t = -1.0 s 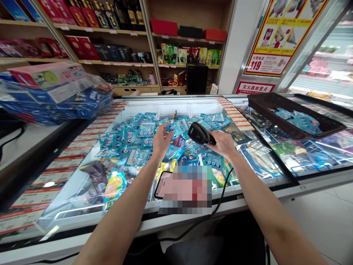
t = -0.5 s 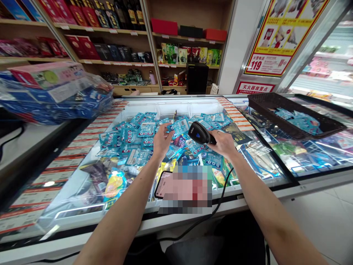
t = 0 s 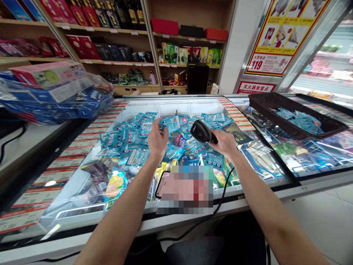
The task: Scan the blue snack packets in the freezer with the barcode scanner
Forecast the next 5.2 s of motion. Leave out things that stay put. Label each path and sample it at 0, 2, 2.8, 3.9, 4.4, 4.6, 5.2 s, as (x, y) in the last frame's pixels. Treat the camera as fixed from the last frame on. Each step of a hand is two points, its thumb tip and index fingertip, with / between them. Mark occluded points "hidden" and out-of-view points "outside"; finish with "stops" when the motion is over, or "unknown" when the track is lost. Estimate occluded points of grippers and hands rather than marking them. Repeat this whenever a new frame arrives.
black barcode scanner: (203, 133) (204, 132) (200, 137) (199, 136) (205, 132) (207, 130) (208, 128)
blue snack packet: hidden (178, 129) (179, 133) (177, 129) (149, 125) stops
left hand: (167, 128)/(161, 119) (176, 133)/(171, 124) (174, 131)/(173, 126) (170, 129)/(170, 124) (150, 127)/(144, 120) (152, 128)/(150, 122) (182, 140)/(185, 129)

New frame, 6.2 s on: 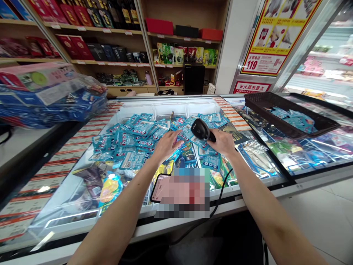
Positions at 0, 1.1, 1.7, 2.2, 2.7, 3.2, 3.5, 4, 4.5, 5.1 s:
black barcode scanner: (202, 131) (199, 135) (197, 137) (197, 136) (199, 135) (201, 133) (203, 131) (202, 131) (202, 132) (199, 135)
blue snack packet: (183, 135) (176, 131) (176, 132) (176, 132) (141, 119) (134, 130) stops
left hand: (183, 142)/(183, 132) (170, 133)/(169, 127) (171, 134)/(171, 128) (171, 134)/(172, 128) (130, 123)/(130, 118) (136, 130)/(130, 121) (172, 137)/(174, 126) (184, 145)/(186, 137) (182, 143)/(180, 134) (173, 136)/(173, 126)

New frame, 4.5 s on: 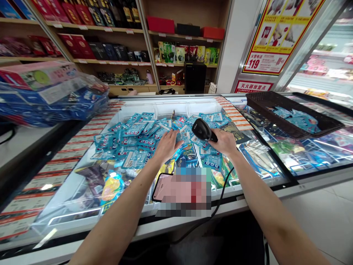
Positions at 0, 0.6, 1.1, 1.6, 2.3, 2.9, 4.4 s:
black barcode scanner: (204, 131) (200, 134) (197, 138) (197, 138) (201, 134) (207, 128) (206, 129)
blue snack packet: (182, 135) (178, 132) (176, 132) (176, 133) (166, 131) (155, 130) hidden
blue snack packet: hidden hidden hidden hidden hidden (186, 133) (175, 137)
left hand: (183, 142)/(181, 134) (174, 135)/(174, 126) (175, 135)/(173, 125) (175, 135)/(174, 125) (168, 135)/(168, 125) (180, 140)/(184, 132) (176, 134)/(171, 130)
right hand: (210, 139)/(209, 130) (208, 142)/(206, 133) (206, 145)/(204, 136) (206, 145)/(204, 137) (208, 141)/(207, 132) (212, 137)/(214, 128) (213, 137)/(214, 129)

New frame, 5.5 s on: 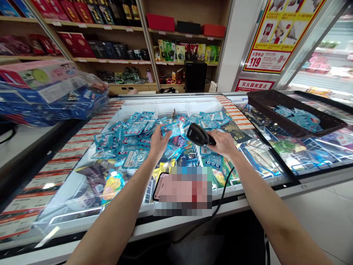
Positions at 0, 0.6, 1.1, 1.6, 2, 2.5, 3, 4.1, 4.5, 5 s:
blue snack packet: (174, 129) (175, 130) (175, 130) (164, 127) (161, 125) hidden hidden hidden hidden hidden
blue snack packet: hidden hidden hidden hidden hidden hidden (186, 130) (182, 135) (182, 134) (177, 128)
left hand: (172, 131)/(168, 127) (174, 133)/(169, 129) (173, 132)/(169, 129) (163, 129)/(161, 122) (172, 136)/(166, 122) (179, 137)/(182, 128) (185, 143)/(190, 135) (183, 140)/(177, 132) (183, 140)/(178, 133) (173, 134)/(168, 127)

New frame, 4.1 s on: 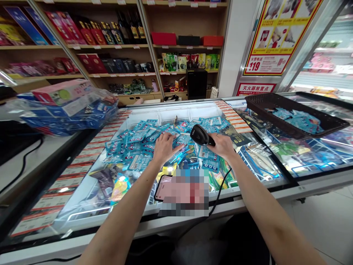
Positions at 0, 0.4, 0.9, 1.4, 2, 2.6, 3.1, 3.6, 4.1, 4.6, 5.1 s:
black barcode scanner: (201, 136) (201, 136) (201, 136) (199, 139) (198, 139) (201, 138) (199, 138) (204, 142) (202, 147) (206, 143) (213, 137)
blue snack packet: (181, 140) (182, 139) (177, 134) (178, 134) (178, 134) (164, 131) (165, 135) (168, 138) (169, 141) stops
left hand: (182, 145)/(177, 137) (182, 145)/(178, 138) (173, 139)/(169, 133) (171, 139)/(168, 133) (172, 139)/(168, 133) (161, 136)/(155, 129) (155, 140)/(160, 136) (158, 140)/(161, 137) (150, 164)/(147, 161) (159, 158)/(158, 155) (166, 153)/(163, 150)
right hand: (208, 143)/(207, 135) (208, 143)/(207, 135) (207, 144)/(206, 136) (206, 146)/(205, 138) (206, 146)/(205, 138) (207, 145)/(207, 136) (206, 145)/(206, 136) (210, 150)/(209, 141) (210, 153)/(208, 144) (213, 151)/(213, 142) (218, 146)/(220, 137)

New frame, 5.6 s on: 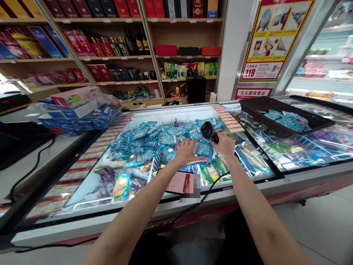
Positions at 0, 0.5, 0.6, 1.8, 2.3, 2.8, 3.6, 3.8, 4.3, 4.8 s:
black barcode scanner: (209, 132) (208, 132) (208, 133) (194, 129) (189, 137) (186, 139) (188, 138) (186, 139) (186, 141) (191, 135)
blue snack packet: (201, 149) (193, 143) (192, 143) (171, 134) (167, 130) (170, 133) (165, 129) (165, 129) (166, 129) (156, 130)
left hand: (204, 158)/(198, 142) (189, 146)/(191, 141) (187, 143)/(189, 139) (165, 135)/(165, 132) (161, 131)/(161, 127) (163, 132)/(164, 129) (158, 130)/(159, 127) (157, 131)/(159, 127) (158, 132)/(161, 128) (152, 132)/(153, 126)
right hand: (213, 140)/(215, 134) (212, 141)/(214, 134) (212, 141)/(214, 134) (200, 137)/(200, 130) (195, 142)/(194, 135) (193, 144)/(191, 138) (195, 144)/(193, 137) (193, 145)/(192, 138) (193, 146)/(191, 140) (196, 142)/(198, 135)

